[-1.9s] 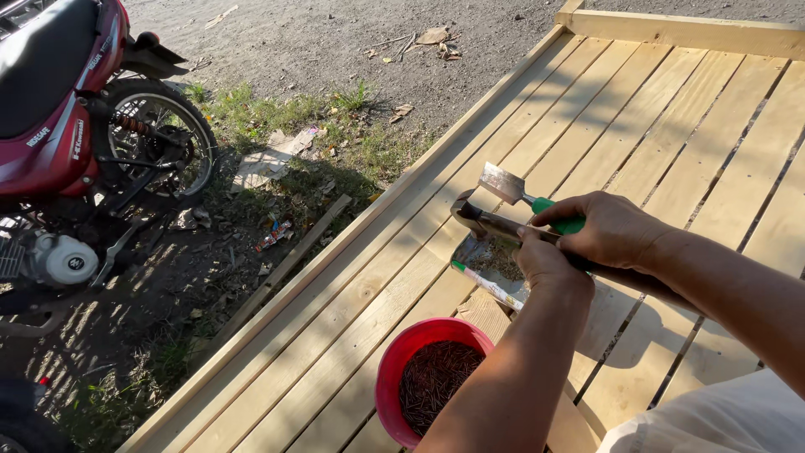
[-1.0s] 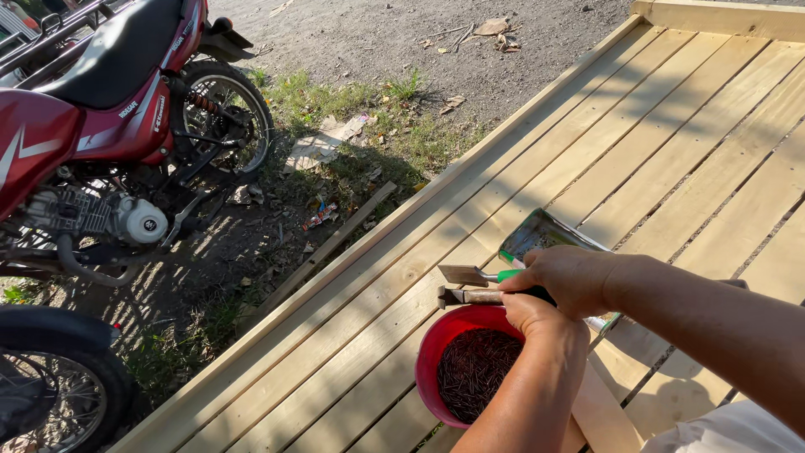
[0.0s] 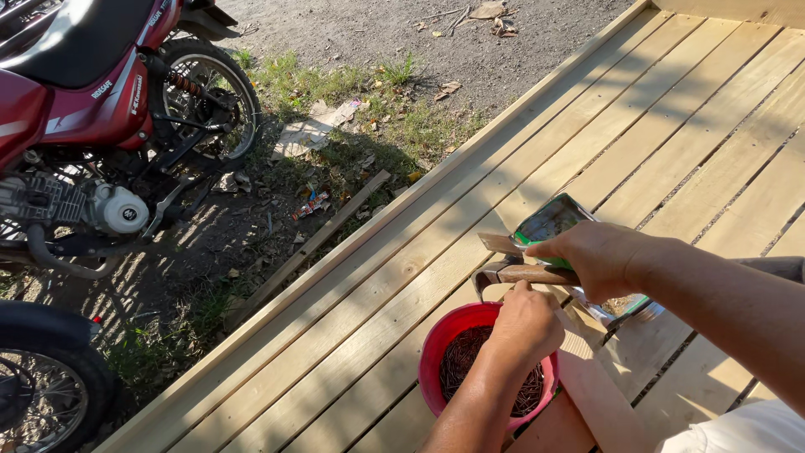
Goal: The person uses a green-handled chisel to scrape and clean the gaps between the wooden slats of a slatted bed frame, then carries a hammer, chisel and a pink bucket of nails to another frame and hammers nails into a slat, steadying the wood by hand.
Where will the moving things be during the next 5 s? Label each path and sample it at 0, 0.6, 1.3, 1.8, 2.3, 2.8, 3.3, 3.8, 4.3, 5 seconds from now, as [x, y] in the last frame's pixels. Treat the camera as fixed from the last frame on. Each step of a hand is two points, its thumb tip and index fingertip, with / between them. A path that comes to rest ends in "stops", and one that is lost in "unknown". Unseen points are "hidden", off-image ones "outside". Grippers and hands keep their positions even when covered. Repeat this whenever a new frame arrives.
claw hammer with wooden handle: [591, 276] [604, 273] [614, 282] [622, 259] [688, 237] outside hidden hidden hidden hidden
green-handled chisel: [528, 253] [519, 258] [551, 250] [557, 217] [635, 186] outside hidden hidden hidden hidden
pink bucket of nails: [487, 367] [498, 368] [509, 379] [566, 373] [654, 317] outside hidden hidden hidden hidden
tapered wooden wedge: [586, 380] [586, 376] [581, 374] [586, 292] [539, 273] outside outside hidden hidden hidden
left hand: [551, 310]/[552, 308] [546, 355]/[586, 335] [522, 349]/[558, 335] [522, 318]/[525, 293] [566, 279]/[553, 264] outside/[788, 224] outside unknown
right hand: [588, 294]/[527, 253] [566, 291]/[518, 263] [608, 302]/[548, 247] [612, 275]/[562, 217] [669, 249]/[634, 182] outside unknown

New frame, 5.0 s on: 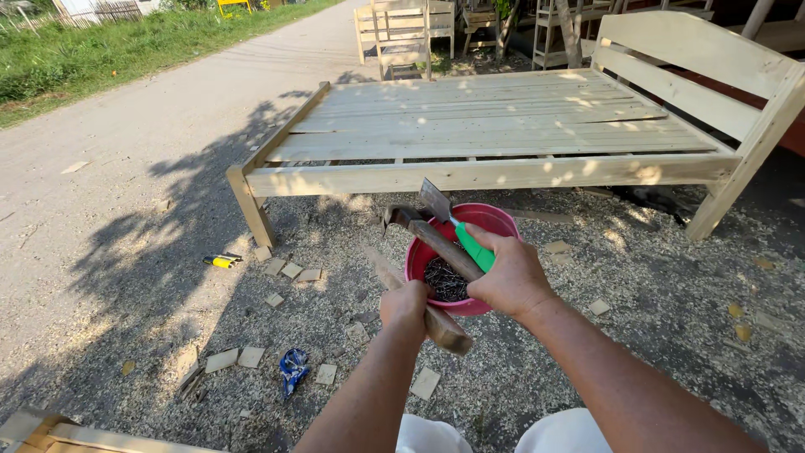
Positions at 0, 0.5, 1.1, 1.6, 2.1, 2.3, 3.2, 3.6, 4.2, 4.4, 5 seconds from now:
claw hammer with wooden handle: [463, 262] [495, 224] [526, 173] [530, 129] [512, 125] [504, 124] [471, 135] [465, 142] [464, 154] [465, 159] [466, 164]
green-handled chisel: [455, 223] [493, 190] [530, 128] [533, 79] [514, 85] [506, 85] [470, 103] [464, 114] [463, 123] [465, 127] [491, 146]
pink bucket of nails: [462, 258] [493, 224] [524, 180] [528, 137] [513, 139] [506, 136] [471, 134] [463, 143] [461, 159] stops
tapered wooden wedge: [418, 305] [458, 256] [483, 190] [487, 145] [480, 143] [474, 136] [447, 132] [440, 139] [436, 149] [436, 142] [439, 136]
left hand: [429, 289]/[420, 297] [465, 252]/[456, 260] [492, 198]/[477, 209] [497, 152]/[489, 165] [489, 150]/[484, 160] [483, 147]/[479, 158] [453, 142]/[448, 150] [447, 149]/[440, 155] [441, 163]/[433, 166] [444, 158]/[432, 154] [455, 155]/[456, 159]
right hand: [474, 290]/[469, 226] [503, 244]/[502, 199] [533, 186]/[539, 149] [541, 136]/[541, 106] [517, 130]/[522, 108] [509, 127]/[512, 106] [474, 134]/[477, 121] [468, 144]/[469, 130] [465, 157]/[468, 139] [464, 154]/[473, 146] [498, 165]/[503, 161]

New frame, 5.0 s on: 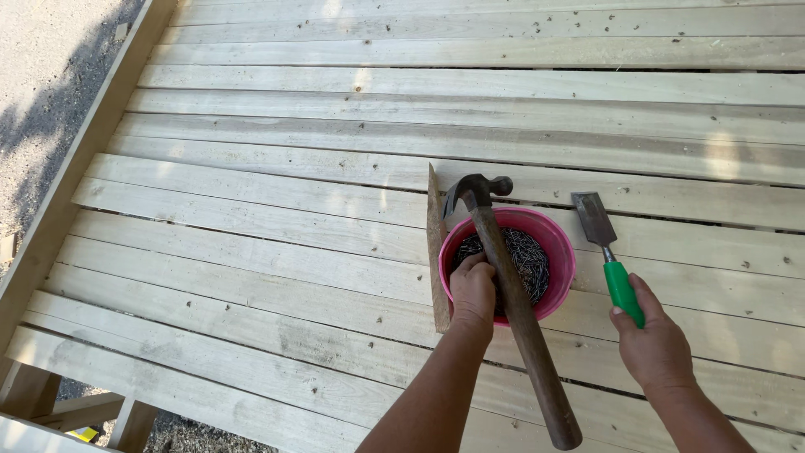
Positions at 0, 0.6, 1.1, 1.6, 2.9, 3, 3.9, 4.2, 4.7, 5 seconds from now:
claw hammer with wooden handle: [517, 302] [523, 270] [579, 339] [593, 424] outside outside outside outside outside outside
pink bucket of nails: [506, 264] [506, 264] [512, 286] [513, 291] [500, 383] stops
left hand: [492, 268]/[495, 253] [515, 295]/[510, 273] [497, 304]/[495, 303] [507, 327]/[509, 324] [502, 361]/[513, 356] [508, 365]/[516, 359] outside outside outside outside
right hand: [612, 309]/[633, 276] [532, 305]/[540, 256] [548, 358]/[554, 360] [561, 432]/[564, 446] outside outside outside outside outside outside

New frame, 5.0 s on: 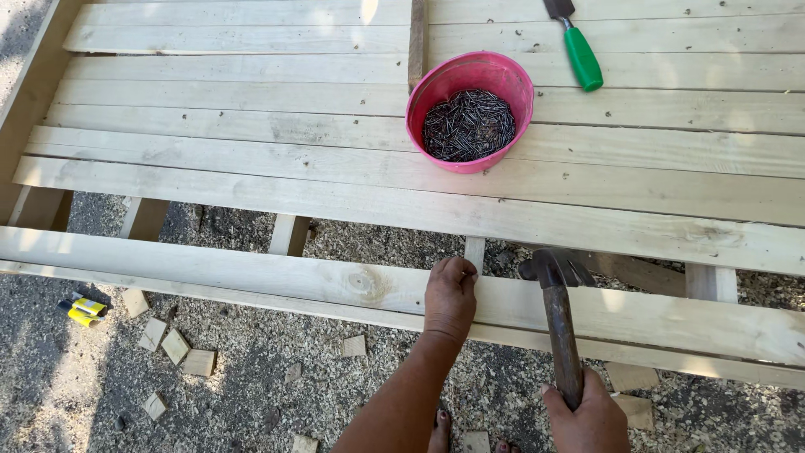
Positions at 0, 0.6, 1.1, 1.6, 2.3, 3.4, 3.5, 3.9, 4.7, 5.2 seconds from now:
claw hammer with wooden handle: [566, 352] [542, 353] [541, 359] [547, 365] [554, 363] [550, 351] [559, 357] [559, 371] [580, 284] [577, 287]
left hand: [472, 275]/[473, 272] [468, 286]/[469, 284] [471, 287]/[473, 288] [476, 289]/[475, 293] [462, 294]/[459, 261] [453, 273]/[451, 269] stops
right hand: [547, 388]/[566, 386] [536, 399]/[553, 392] [536, 398]/[551, 388] [538, 405]/[554, 398] [549, 407]/[565, 394] [548, 398]/[562, 384] [547, 397]/[562, 385] [547, 408]/[559, 392] [564, 281]/[568, 292] [615, 293]/[620, 290]

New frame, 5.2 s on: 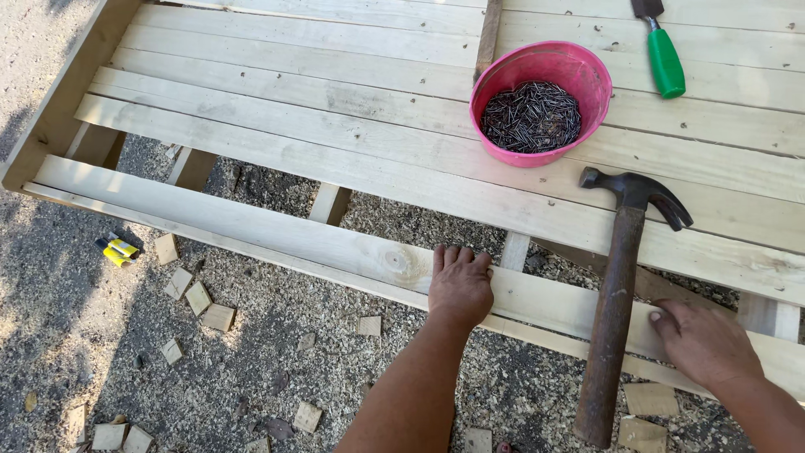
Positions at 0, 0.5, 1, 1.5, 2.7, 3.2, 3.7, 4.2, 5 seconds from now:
claw hammer with wooden handle: [615, 299] [615, 299] [615, 299] [614, 303] [614, 335] [644, 311] [608, 349] [586, 372] [605, 357]
left hand: [487, 268]/[486, 266] [511, 305]/[491, 248] [467, 328]/[482, 256] [467, 336]/[482, 261] [465, 334]/[481, 258] [466, 333]/[478, 267] [466, 334]/[477, 265] [467, 332]/[477, 263] [473, 324]/[482, 256]
right hand: [656, 315]/[661, 312] [657, 317]/[665, 308] [654, 321]/[662, 313] [586, 313]/[615, 323] [619, 372]/[639, 371] [634, 324]/[644, 336] [610, 376]/[622, 389] [572, 400]/[593, 399] [589, 386]/[610, 384]

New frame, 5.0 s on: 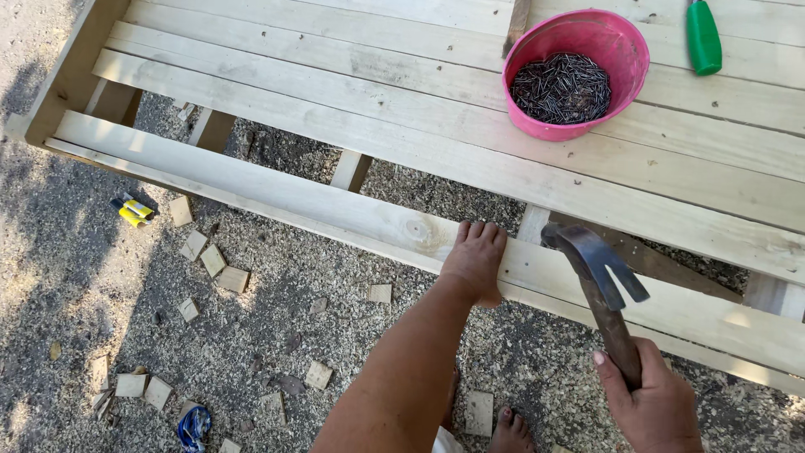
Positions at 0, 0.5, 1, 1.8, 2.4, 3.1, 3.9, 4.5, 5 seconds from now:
claw hammer with wooden handle: [614, 332] [615, 338] [590, 340] [655, 275] [635, 250] [635, 250] [635, 250] [644, 255] [634, 255]
plain pale wooden slat: [447, 157] [447, 157] [447, 157] [447, 157] [447, 163] [431, 188] [431, 195] [420, 192] [420, 192]
left hand: [485, 296]/[499, 230] [483, 295]/[497, 230] [481, 294]/[495, 227] [488, 209]/[497, 173] [500, 199]/[519, 156] [499, 232]/[511, 185] [507, 223]/[503, 194] [571, 132]/[570, 125] [560, 121]/[564, 117]
right hand: [596, 358]/[616, 358] [593, 355]/[609, 352] [577, 360]/[596, 362] [628, 261]/[630, 274] [657, 252]/[657, 256] [659, 301]/[682, 250] [667, 242]/[697, 223] [615, 245]/[696, 230] [601, 247]/[689, 235]

